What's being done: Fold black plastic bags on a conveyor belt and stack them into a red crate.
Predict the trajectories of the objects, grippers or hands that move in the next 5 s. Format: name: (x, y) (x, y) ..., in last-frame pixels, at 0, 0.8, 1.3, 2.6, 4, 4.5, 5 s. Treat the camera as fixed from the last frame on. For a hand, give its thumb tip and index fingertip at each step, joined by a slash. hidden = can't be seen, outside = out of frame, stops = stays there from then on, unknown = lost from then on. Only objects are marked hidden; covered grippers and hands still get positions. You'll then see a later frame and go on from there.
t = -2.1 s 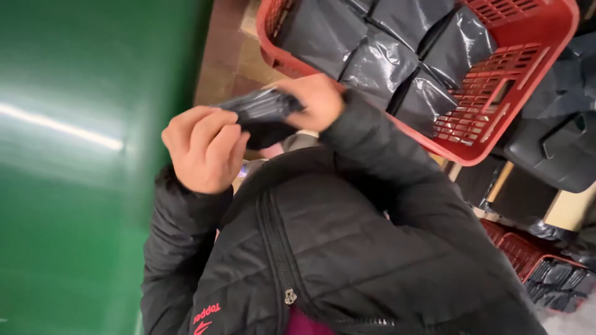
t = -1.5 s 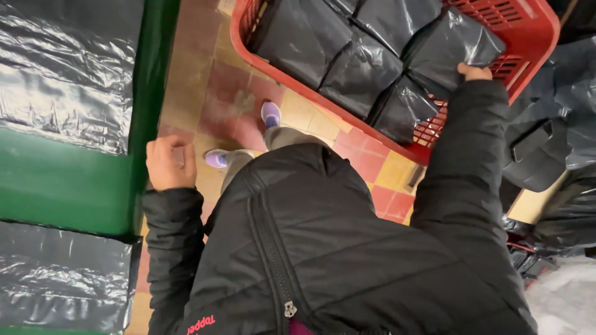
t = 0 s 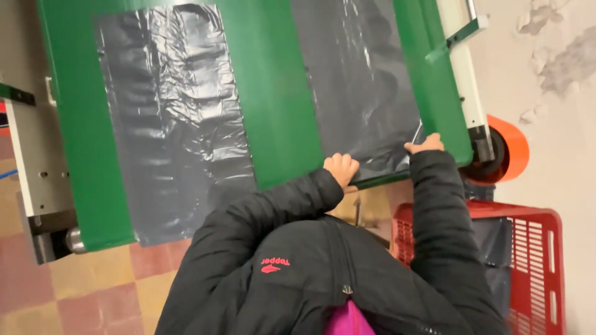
black plastic bag: (359, 84) (382, 72) (371, 65) (366, 73) (372, 111) stops
black plastic bag: (175, 121) (175, 121) (175, 121) (175, 121) (175, 121) (168, 79) (157, 74)
left hand: (356, 186)/(353, 162) (324, 107)/(325, 105) (322, 20)/(313, 17) (333, 116)/(337, 94) (257, 138)/(247, 113) (125, 151)/(126, 137) (102, 89)/(104, 79)
right hand: (407, 143)/(431, 138) (462, 131)/(449, 131) (430, 16)/(436, 17) (406, 97)/(404, 91) (291, 128)/(287, 110) (204, 180)/(183, 156) (237, 112)/(239, 104)

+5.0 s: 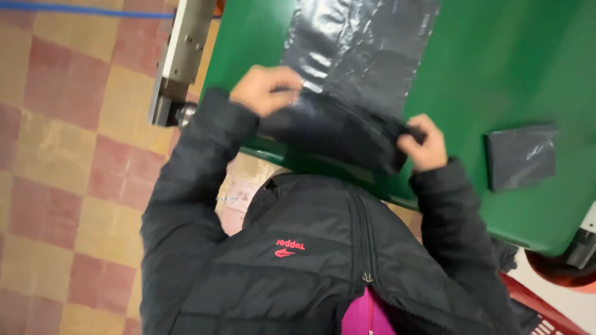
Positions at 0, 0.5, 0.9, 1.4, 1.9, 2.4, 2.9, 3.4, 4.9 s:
black plastic bag: (521, 158) (521, 158) (521, 158) (521, 158) (521, 158) (521, 158) (521, 158) (474, 130) (512, 272)
black plastic bag: (349, 93) (340, 76) (343, 83) (340, 89) (339, 107) (346, 117) (362, 133) (455, 129) (528, 270)
left hand: (296, 100)/(299, 89) (303, 5)/(300, 2) (350, 59)/(347, 39) (254, 51)/(291, 54) (297, 129)/(298, 124) (319, 120)/(317, 120) (347, 114)/(346, 108) (455, 117)/(445, 99) (427, 203)/(425, 199)
right hand: (401, 141)/(405, 133) (395, 27)/(410, 7) (384, 48)/(395, 34) (381, 109)/(382, 107) (374, 135)/(372, 125) (342, 152)/(341, 137) (358, 153)/(367, 145) (471, 137)/(504, 138) (530, 281)/(534, 289)

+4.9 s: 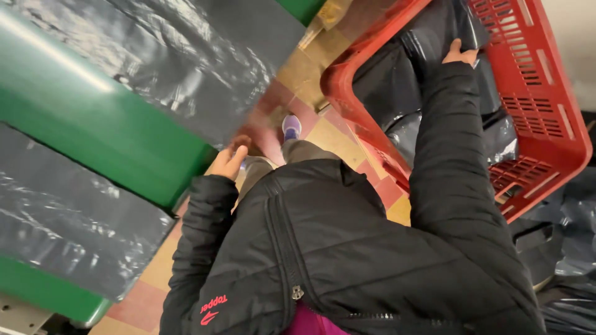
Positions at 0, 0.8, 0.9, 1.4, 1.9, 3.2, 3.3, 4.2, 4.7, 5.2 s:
black plastic bag: (177, 51) (183, 67) (177, 72) (118, 14) outside (91, 24) (92, 22) outside (23, 82) (23, 82)
black plastic bag: (74, 214) (74, 214) (74, 214) (74, 214) (74, 214) (74, 214) (74, 214) (74, 214) outside outside
left hand: (244, 149)/(248, 140) (191, 150)/(206, 149) (176, 166)/(185, 159) (77, 91)/(101, 87) (92, 40)/(64, 31) (136, 93)/(121, 83) (143, 85)/(138, 84) outside/(118, 12) (76, 188)/(74, 196) (71, 216)/(75, 213)
right hand: (460, 35)/(475, 34) (234, 110)/(222, 101) (244, 116)/(236, 111) outside outside (176, 8)/(159, 5) (166, 29)/(137, 19) outside (139, 155)/(101, 163) (120, 175)/(84, 181)

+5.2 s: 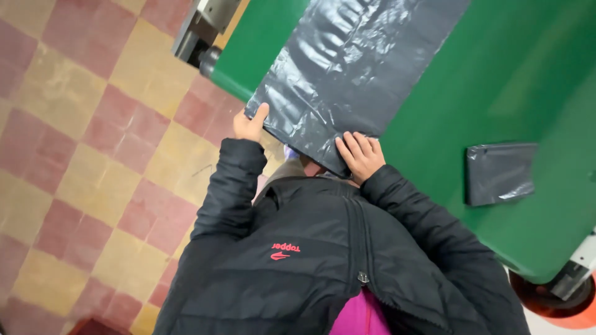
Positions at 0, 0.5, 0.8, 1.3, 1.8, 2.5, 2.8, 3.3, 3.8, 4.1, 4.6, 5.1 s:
black plastic bag: (501, 174) (501, 174) (501, 174) (501, 174) (501, 174) (501, 174) (501, 174) (501, 174) (539, 188) (527, 197) outside outside
black plastic bag: (354, 65) (381, 88) (370, 90) (374, 94) (371, 92) (365, 122) (362, 125) (382, 144) (465, 166) (456, 167) (543, 238) (486, 303)
left hand: (266, 107)/(264, 106) (341, 64)/(348, 57) (355, 32)/(355, 18) (364, 37)/(365, 8) (319, 35)/(350, 49) (331, 151)/(330, 144) (346, 113)/(343, 118) (383, 124)/(380, 113) (478, 149)/(472, 139) (472, 156)/(468, 142) (555, 247)/(591, 251) (569, 318)/(592, 321)
right hand: (345, 161)/(339, 138) (435, 133)/(439, 127) (435, 72)/(440, 68) (429, 68)/(444, 55) (428, 109)/(431, 105) (344, 163)/(344, 136) (360, 155)/(359, 148) (385, 160)/(386, 154) (499, 181)/(526, 188) (476, 181)/(499, 185) (560, 255)/outside outside/(516, 333)

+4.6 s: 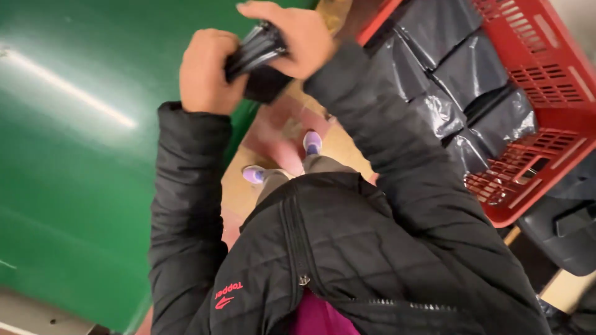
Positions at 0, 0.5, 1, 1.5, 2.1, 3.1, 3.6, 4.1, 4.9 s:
black plastic bag: (261, 63) (414, 65) hidden hidden hidden hidden hidden hidden hidden
black plastic bag: (256, 56) (399, 67) (389, 54) (389, 54) hidden hidden hidden hidden hidden
black plastic bag: hidden hidden hidden (156, 38) (182, 70) (182, 65) (178, 67) (197, 85) (200, 89)
left hand: (244, 70)/(235, 48) (346, 73)/(345, 57) (322, 103)/(318, 94) (250, 133)/(230, 117) (241, 140)/(241, 132) (109, 90)/(108, 96) (186, 89)/(153, 65) (136, 105)/(165, 79) (211, 136)/(206, 135)
right hand: (264, 59)/(247, 4) (429, 74)/(436, 55) (371, 80)/(367, 58) (361, 80)/(356, 66) (274, 132)/(252, 99) outside outside (197, 57)/(187, 58) (217, 134)/(193, 130)

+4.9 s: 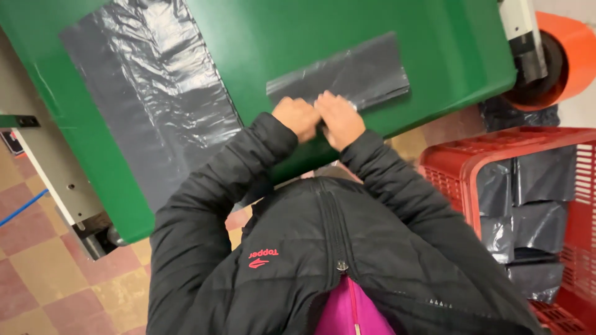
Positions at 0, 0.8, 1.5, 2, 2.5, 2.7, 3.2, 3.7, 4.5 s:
black plastic bag: (340, 79) (334, 99) (345, 50) stops
black plastic bag: (154, 98) (154, 98) (171, 71) (159, 69) (190, 23) (194, 29) (193, 38) (178, 60) (204, 64)
left hand: (312, 119)/(308, 116) (308, 87)/(295, 88) (127, 160)/(121, 170) (99, 156)/(99, 164) (105, 10)/outside (113, 13)/outside (110, 11)/outside (85, 54)/(124, 42) (183, 97)/(182, 101)
right hand: (332, 122)/(320, 105) (346, 119)/(355, 111) (232, 161)/(201, 145) (228, 134)/(212, 130) outside outside outside (197, 48)/(186, 42) (200, 120)/(186, 111)

